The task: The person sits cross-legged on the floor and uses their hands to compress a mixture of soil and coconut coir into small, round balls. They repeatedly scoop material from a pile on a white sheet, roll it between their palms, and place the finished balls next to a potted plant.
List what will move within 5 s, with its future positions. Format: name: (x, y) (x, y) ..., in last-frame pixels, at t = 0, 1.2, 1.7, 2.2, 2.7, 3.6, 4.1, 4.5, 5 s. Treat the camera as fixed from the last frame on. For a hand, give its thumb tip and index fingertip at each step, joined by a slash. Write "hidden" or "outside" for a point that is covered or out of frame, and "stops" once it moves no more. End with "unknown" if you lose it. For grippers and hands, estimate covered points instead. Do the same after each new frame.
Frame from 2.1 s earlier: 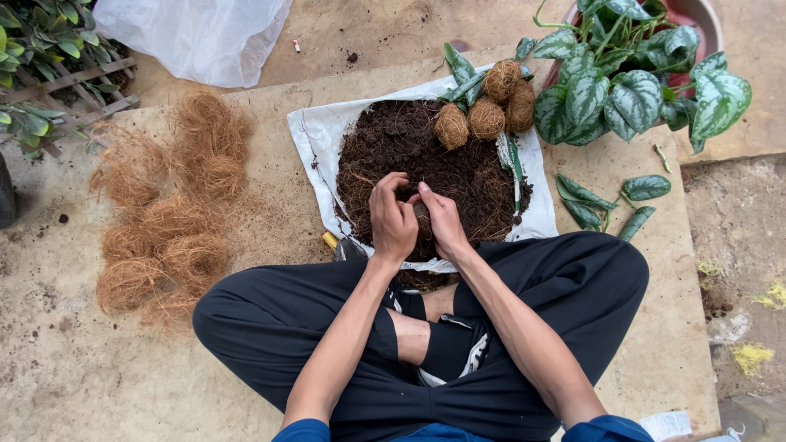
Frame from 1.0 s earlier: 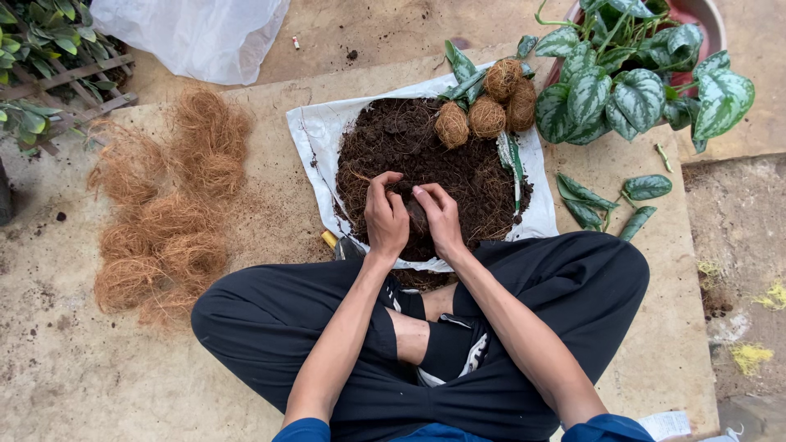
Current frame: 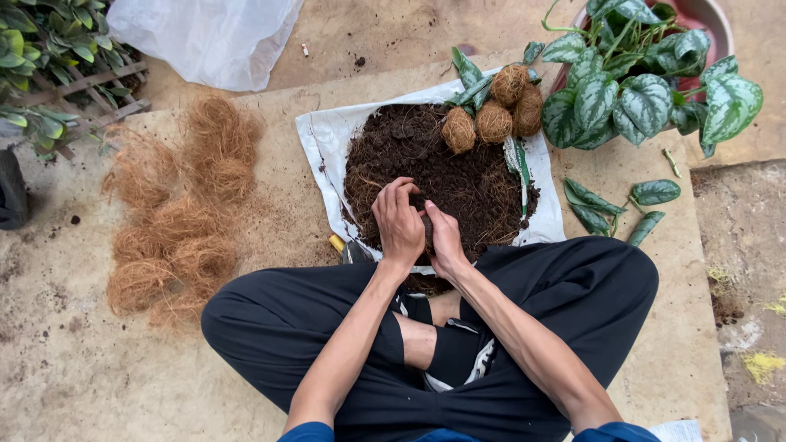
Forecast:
left hand: (411, 206)/(412, 193) (424, 207)/(427, 201) (389, 192)/(389, 188) (407, 201)/(412, 194) (412, 205)/(417, 191) (417, 204)/(418, 196) (388, 191)/(392, 180) (397, 195)/(401, 186) (412, 201)/(415, 189)
right hand: (430, 204)/(416, 219) (430, 210)/(415, 211) (432, 200)/(416, 198) (430, 198)/(419, 210) (426, 205)/(418, 216) (424, 206)/(413, 214) (431, 192)/(420, 201) (427, 199)/(410, 212) (431, 204)/(413, 211)

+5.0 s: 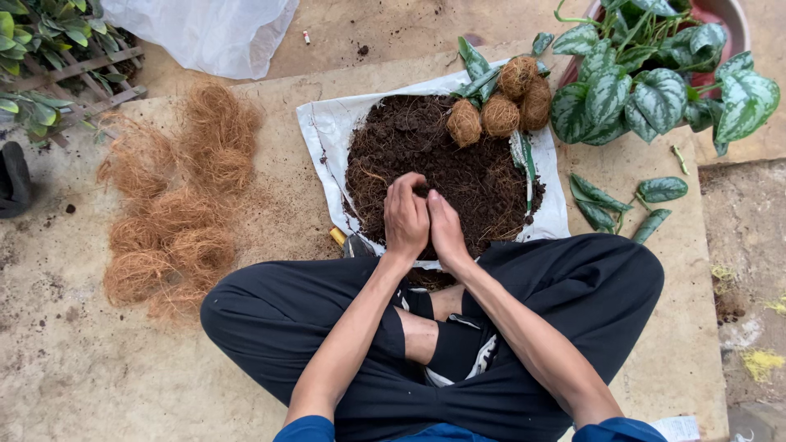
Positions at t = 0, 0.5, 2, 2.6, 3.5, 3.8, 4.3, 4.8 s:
dark soil ball: (426, 206) (425, 212) (423, 206) (422, 215) (428, 197) (430, 207) (425, 198) (389, 194)
left hand: (415, 192)/(418, 180) (395, 180)/(399, 171) (414, 195)/(418, 182) (394, 180)/(398, 172) (376, 175)/(384, 166) (386, 176)/(393, 169) (408, 182)/(415, 173) (382, 175)/(388, 176)
right hand: (435, 195)/(417, 202) (441, 183)/(417, 188) (432, 193)/(414, 210) (435, 184)/(407, 202) (442, 174)/(423, 183) (419, 201)/(421, 195) (444, 179)/(424, 177) (458, 172)/(438, 163)

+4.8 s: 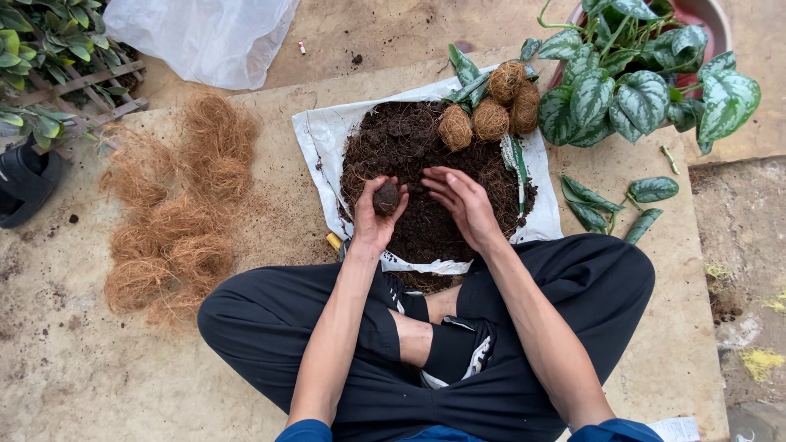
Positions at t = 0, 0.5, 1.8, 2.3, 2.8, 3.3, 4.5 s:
left hand: (378, 180)/(384, 181) (366, 177)/(372, 168) (364, 175)/(366, 172) (374, 176)/(376, 171) (378, 177)/(379, 173) (377, 192)/(376, 188) (386, 186)/(385, 183)
right hand: (452, 175)/(433, 167) (427, 209)/(437, 180) (412, 224)/(407, 199) (408, 255)/(404, 203) (418, 231)/(409, 210) (437, 207)/(436, 193) (469, 168)/(471, 204)

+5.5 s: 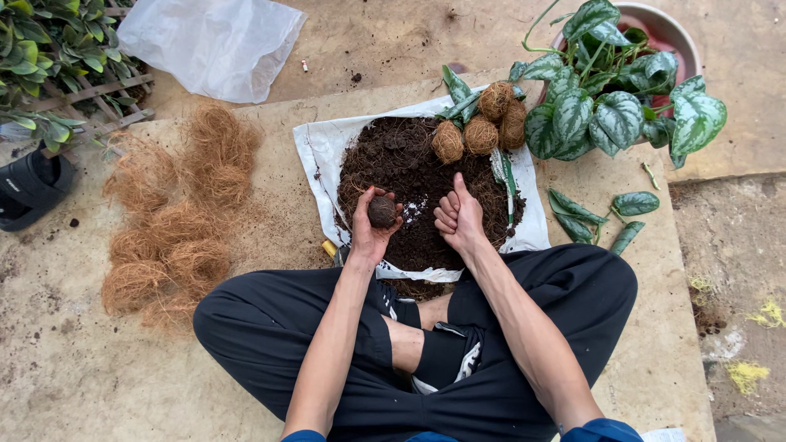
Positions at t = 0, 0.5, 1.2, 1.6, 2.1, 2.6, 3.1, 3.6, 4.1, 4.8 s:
dark soil ball: (382, 211) (381, 213) (387, 213) (413, 218) (414, 214) (416, 209) (413, 211) (411, 212) (434, 205) (418, 207)
small soil clump: hidden (436, 194) (448, 212) hidden hidden hidden hidden hidden hidden hidden
left hand: (369, 190)/(381, 194) (370, 192)/(381, 194) (376, 193)/(387, 195) (399, 206)/(409, 201) (407, 213)/(415, 211) (402, 197)/(410, 195) (410, 204)/(418, 210) (394, 199)/(409, 205) (391, 202)/(391, 190) (416, 207)/(412, 189)
right hand: (463, 177)/(464, 211) (449, 176)/(421, 187) (458, 177)/(440, 198) (423, 195)/(409, 187) (419, 203)/(404, 202) (443, 186)/(421, 177) (424, 198)/(403, 201) (431, 190)/(408, 190) (442, 180)/(429, 184) (431, 194)/(421, 194)

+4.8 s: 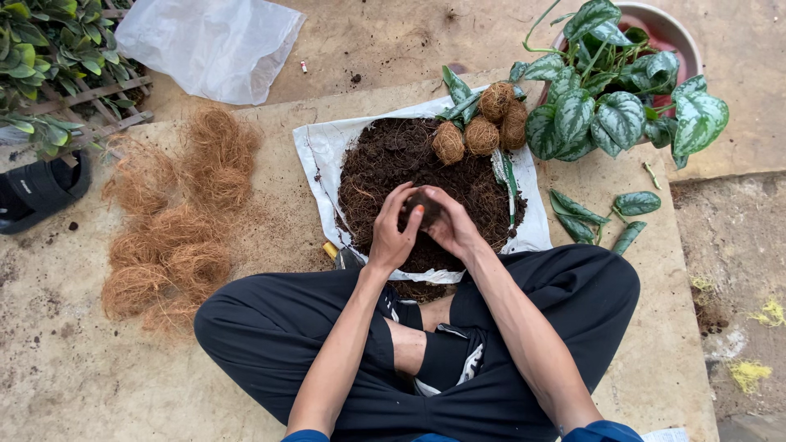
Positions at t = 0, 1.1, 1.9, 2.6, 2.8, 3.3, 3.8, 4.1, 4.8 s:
dark soil ball: (421, 209) (412, 216) (429, 218) (420, 218) (411, 203) (406, 218) stops
left hand: (420, 209)/(415, 191) (398, 203)/(414, 195) (391, 193)/(402, 181) (407, 201)/(411, 190) (397, 193)/(401, 183) (387, 193)/(403, 201) (382, 197)/(396, 205) (383, 199)/(398, 209) (396, 204)/(400, 213)
right hand: (434, 196)/(425, 195) (421, 197)/(405, 207) (426, 194)/(416, 195) (421, 204)/(418, 194) (428, 196)/(419, 185) (404, 211)/(405, 196) (393, 221)/(395, 193) (403, 213)/(395, 194) (403, 218)/(397, 195)

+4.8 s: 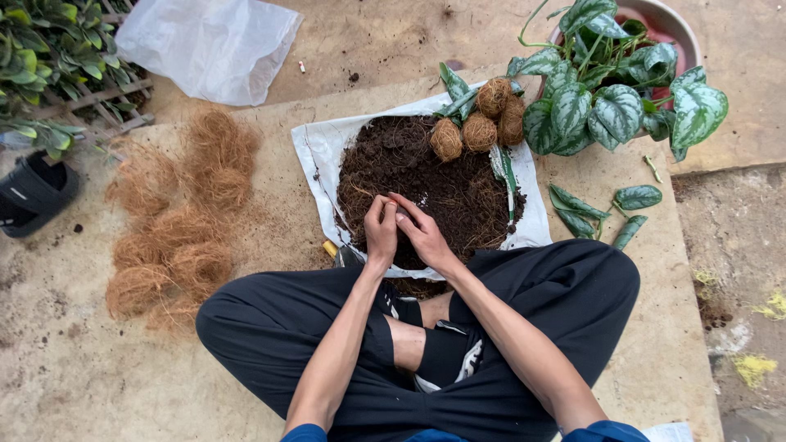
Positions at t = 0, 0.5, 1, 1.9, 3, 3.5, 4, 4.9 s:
dark soil ball: (398, 217) (415, 203) (437, 216) (424, 222) (436, 212) (422, 207) (422, 207) (439, 218)
left hand: (391, 203)/(395, 212) (405, 204)/(405, 192) (397, 205)/(402, 196) (396, 194)/(399, 175) (388, 193)/(394, 180) stops
right hand: (398, 217)/(391, 194) (431, 187)/(409, 187) (432, 197)/(431, 192) (430, 189)/(411, 204) (436, 180)/(427, 194) (433, 184)/(417, 187) (435, 184)/(416, 188) (436, 184)/(433, 198)

